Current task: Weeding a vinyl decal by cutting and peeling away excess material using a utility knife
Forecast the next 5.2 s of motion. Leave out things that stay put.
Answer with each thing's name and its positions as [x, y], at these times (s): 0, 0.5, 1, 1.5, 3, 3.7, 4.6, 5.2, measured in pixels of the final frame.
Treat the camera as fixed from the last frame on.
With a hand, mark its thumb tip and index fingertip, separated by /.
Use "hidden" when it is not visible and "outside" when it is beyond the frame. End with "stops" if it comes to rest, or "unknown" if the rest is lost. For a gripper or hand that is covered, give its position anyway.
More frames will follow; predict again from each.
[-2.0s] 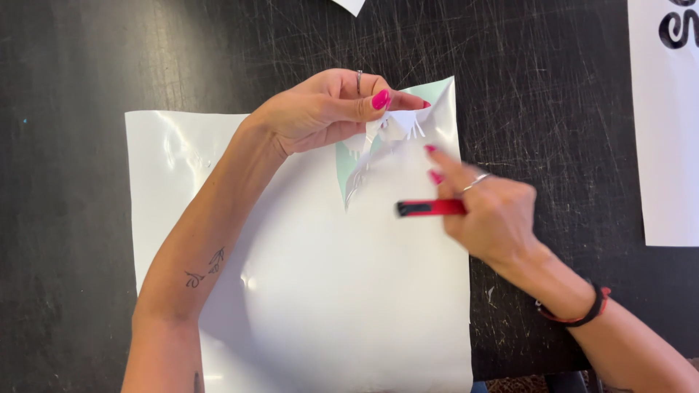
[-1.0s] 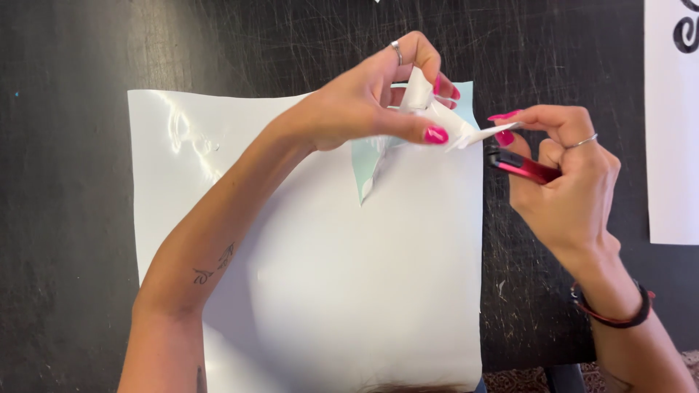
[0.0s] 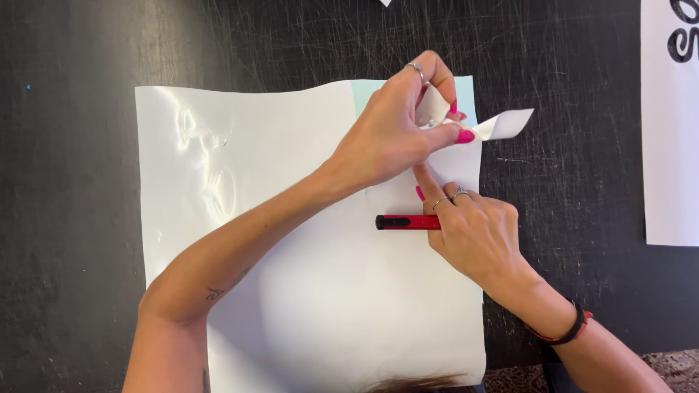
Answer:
red and black utility knife: [430, 223] [434, 222] [667, 92] [528, 93] [507, 94] stops
crumpled strip of white vinyl: [472, 128] [474, 133] [476, 155] [469, 148] [448, 164] [450, 163] [450, 151] [449, 148]
left hand: [461, 129]/[443, 105] [473, 138]/[443, 113] [470, 162]/[446, 136] [461, 153]/[443, 129] [439, 166]/[433, 136] [443, 160]/[434, 131] [441, 148]/[431, 122] [443, 145]/[433, 118]
right hand: [440, 200]/[427, 191] [456, 216]/[423, 161] outside/[679, 60] [484, 113]/[487, 106] [455, 129]/[464, 124] [457, 125]/[458, 116] stops

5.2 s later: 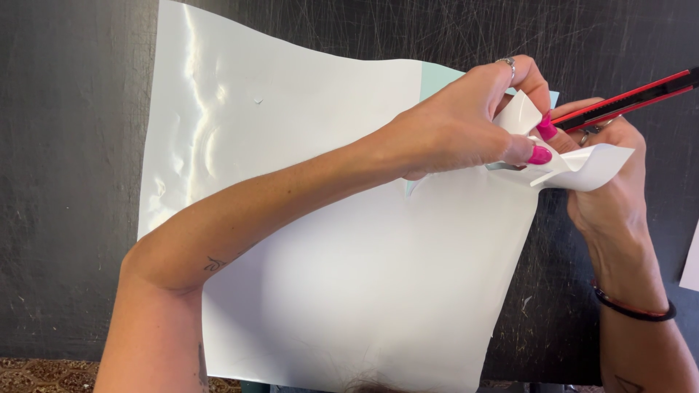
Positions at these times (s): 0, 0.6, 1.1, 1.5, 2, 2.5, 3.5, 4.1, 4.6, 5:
red and black utility knife: [623, 104] [632, 103] [516, 220] [436, 300] [425, 279] [425, 283] [420, 271] [418, 268] [420, 281] [430, 260]
crumpled strip of white vinyl: [554, 163] [557, 161] [570, 171] [570, 181] [566, 185] [565, 186] [551, 170] [549, 168] [545, 156] [542, 150]
left hand: [547, 158]/[542, 122] [551, 158]/[543, 123] [556, 164]/[549, 130] [560, 172]/[556, 139] [552, 175]/[553, 142] [552, 178]/[552, 148] [537, 160]/[535, 131] [524, 157]/[536, 135] [526, 140]/[532, 122] [524, 139]/[528, 118]
right hand: [543, 126]/[550, 117] [561, 118]/[561, 113] unknown

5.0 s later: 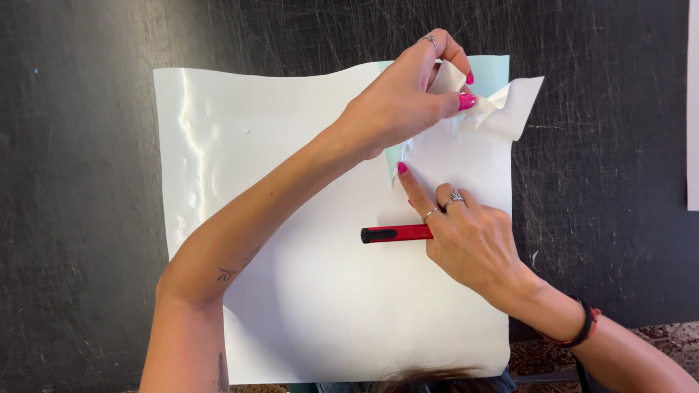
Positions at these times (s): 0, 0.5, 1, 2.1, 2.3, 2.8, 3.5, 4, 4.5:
red and black utility knife: [422, 231] [422, 230] [420, 231] [420, 232] [419, 230] [420, 234] [507, 284] [436, 227] [426, 227]
crumpled strip of white vinyl: [484, 106] [484, 108] [504, 129] [490, 109] [499, 119] [487, 102] [487, 105] [478, 99] [475, 103]
left hand: [466, 101]/[463, 82] [468, 103]/[462, 84] [487, 124]/[481, 103] [478, 106]/[467, 84] [486, 112]/[472, 93] [477, 100]/[465, 79] [474, 101]/[460, 82] [464, 99]/[456, 78] [460, 100]/[455, 81]
right hand: [454, 216]/[405, 170] [446, 212]/[406, 167] [454, 222]/[403, 172] [450, 220]/[407, 166] [450, 219]/[406, 166] [452, 214]/[408, 165] [455, 274]/[472, 214] [421, 200]/[414, 187] [405, 195]/[400, 190]

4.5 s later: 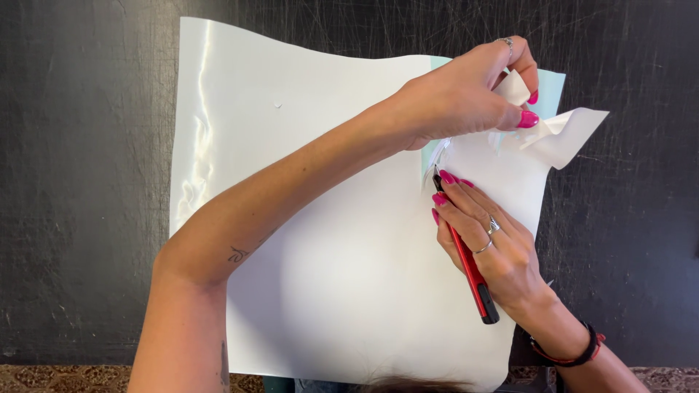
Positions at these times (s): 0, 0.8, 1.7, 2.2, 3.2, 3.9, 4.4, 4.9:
crumpled strip of white vinyl: [544, 126] [541, 125] [544, 124] [545, 125] [545, 126] [546, 127] [555, 139] [580, 153]
left hand: [528, 120]/[526, 98] [522, 121]/[526, 95] [526, 120]/[526, 96] [532, 119]/[527, 98] [530, 122]/[525, 99] [533, 122]/[527, 100] [539, 136]/[538, 109] [573, 156]/[560, 129]
right hand: [442, 208]/[442, 203] [442, 208]/[443, 202] [441, 207]/[442, 203] [445, 209]/[443, 208] [443, 209]/[444, 211] [439, 211]/[438, 212] [436, 215]/[429, 220] [438, 216]/[434, 218]

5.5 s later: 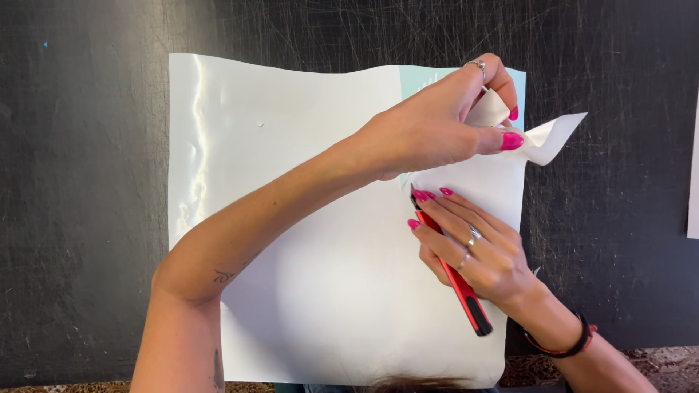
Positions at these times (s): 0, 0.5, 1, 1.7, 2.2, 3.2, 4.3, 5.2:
red and black utility knife: [449, 262] [463, 255] [450, 285] [561, 286] [490, 234] [493, 233] [511, 227] [507, 178]
crumpled strip of white vinyl: [528, 141] [533, 148] [526, 142] [537, 145] [531, 147] [531, 142] [526, 129] [520, 112]
left hand: [516, 137]/[504, 119] [516, 146]/[508, 130] [517, 133]/[502, 122] [516, 145]/[510, 134] [508, 145]/[510, 124] [513, 136]/[506, 118] [506, 124]/[496, 109] [505, 108]/[489, 92]
right hand: [430, 224]/[419, 225] [484, 220]/[446, 193] [445, 231]/[428, 218] [544, 268]/[537, 244] [480, 210]/[477, 191] [477, 208]/[478, 188] [509, 196]/[503, 177] [450, 201]/[492, 173]

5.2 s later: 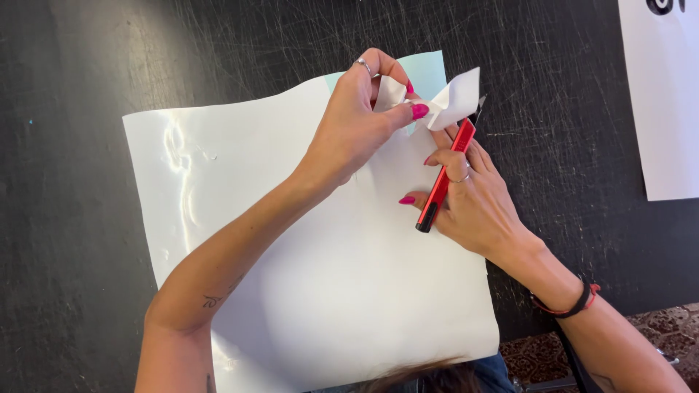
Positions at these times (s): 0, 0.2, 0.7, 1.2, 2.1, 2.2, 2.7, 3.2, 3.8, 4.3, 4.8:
red and black utility knife: [450, 167] [445, 167] [481, 167] [469, 219] [438, 196] [433, 198] [426, 200] [430, 205] [423, 204] [417, 200] [489, 123]
crumpled strip of white vinyl: [436, 107] [436, 106] [424, 94] [405, 79] [407, 83] [408, 85] [414, 90] [416, 92] [411, 89] [416, 90] [418, 90]
left hand: [423, 105]/[405, 94] [425, 107]/[406, 91] [418, 96]/[396, 79] [396, 106]/[381, 69] [375, 119]/[388, 79] [378, 119]/[388, 80] [381, 122]/[393, 85] [380, 125]/[395, 85] [383, 120]/[390, 79] [388, 124]/[395, 86] [381, 117]/[390, 77]
right hand: [406, 197]/[435, 165] [403, 197]/[437, 162] [423, 193]/[451, 161] [467, 204]/[444, 207] [430, 182]/[427, 165] [432, 186]/[422, 175] [425, 194]/[408, 178] [426, 198]/[406, 185] [422, 200]/[413, 178] [403, 214]/[411, 167] [422, 153]/[450, 149]

